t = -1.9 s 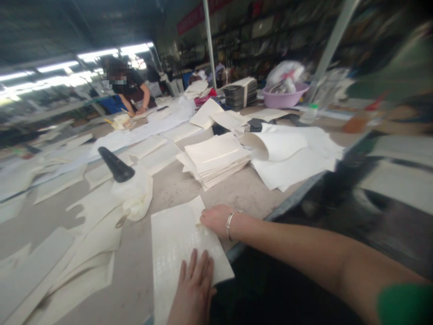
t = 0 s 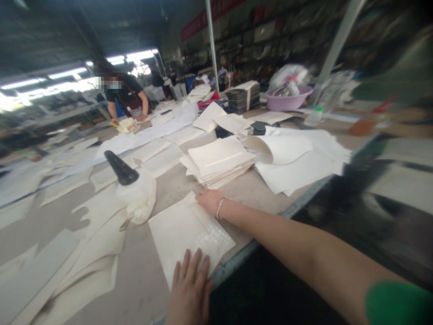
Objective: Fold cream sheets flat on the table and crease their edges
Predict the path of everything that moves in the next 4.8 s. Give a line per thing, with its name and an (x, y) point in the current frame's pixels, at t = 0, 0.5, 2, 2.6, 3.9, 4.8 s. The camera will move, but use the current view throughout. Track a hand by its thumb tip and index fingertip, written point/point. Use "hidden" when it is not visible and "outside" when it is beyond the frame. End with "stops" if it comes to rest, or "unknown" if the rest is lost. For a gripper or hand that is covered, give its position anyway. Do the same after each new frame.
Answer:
cream sheet with folded edges: (189, 239) (188, 240) (190, 240) (189, 239) (187, 247) (178, 232)
small cream creasing stick: (196, 194) (192, 196) (214, 234) (205, 221) (224, 210) (221, 203)
left hand: (202, 279)/(210, 259) (202, 277)/(211, 258) (208, 277)/(212, 258) (206, 277)/(212, 258) (184, 239)/(177, 229) (161, 257)/(161, 253)
right hand: (202, 203)/(201, 204) (198, 202)/(195, 204) (224, 231)/(222, 233) (213, 219)/(213, 221) (232, 213)/(232, 214) (227, 204)/(227, 207)

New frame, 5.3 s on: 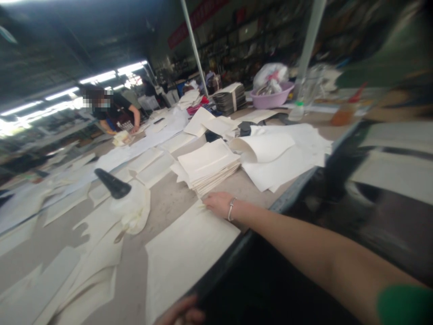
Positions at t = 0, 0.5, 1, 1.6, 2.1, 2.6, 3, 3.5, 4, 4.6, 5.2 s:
small cream creasing stick: (202, 202) (202, 204) (200, 206) (201, 212) (200, 212) (206, 205) (199, 214) (199, 216) (199, 218) (200, 214) (202, 221)
right hand: (208, 206)/(208, 208) (206, 205)/(207, 207) (205, 206)/(207, 208) (208, 210)/(207, 212) (208, 211)/(208, 213) (210, 206)/(211, 208) (207, 213)/(207, 215) (207, 215)/(207, 217) (207, 216)/(206, 218) (208, 214)/(207, 216) (211, 219)/(209, 222)

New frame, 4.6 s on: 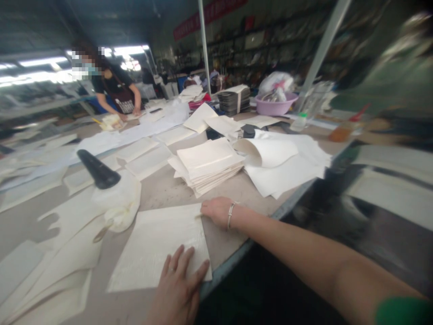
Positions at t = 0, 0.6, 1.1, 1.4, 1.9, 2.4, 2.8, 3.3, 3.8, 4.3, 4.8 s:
small cream creasing stick: (200, 215) (202, 223) (204, 237) (207, 239) (203, 226) (204, 241) (205, 241) (205, 253) (208, 271) (207, 239) (203, 242)
left hand: (188, 287)/(208, 263) (189, 287)/(209, 263) (190, 286)/(209, 263) (192, 285)/(209, 263) (193, 286)/(205, 253) (194, 286)/(208, 254) (195, 285)/(209, 258) (188, 289)/(210, 271) (188, 291)/(208, 278) (197, 300)/(211, 288) (196, 295)/(210, 285)
right hand: (209, 216)/(207, 218) (212, 222)/(209, 224) (213, 237)/(212, 239) (218, 239)/(215, 239) (213, 227)/(210, 229) (214, 243)/(214, 245) (215, 244)/(214, 245) (214, 255)/(213, 256) (218, 279)/(216, 279) (221, 246)/(217, 245) (213, 245)/(210, 245)

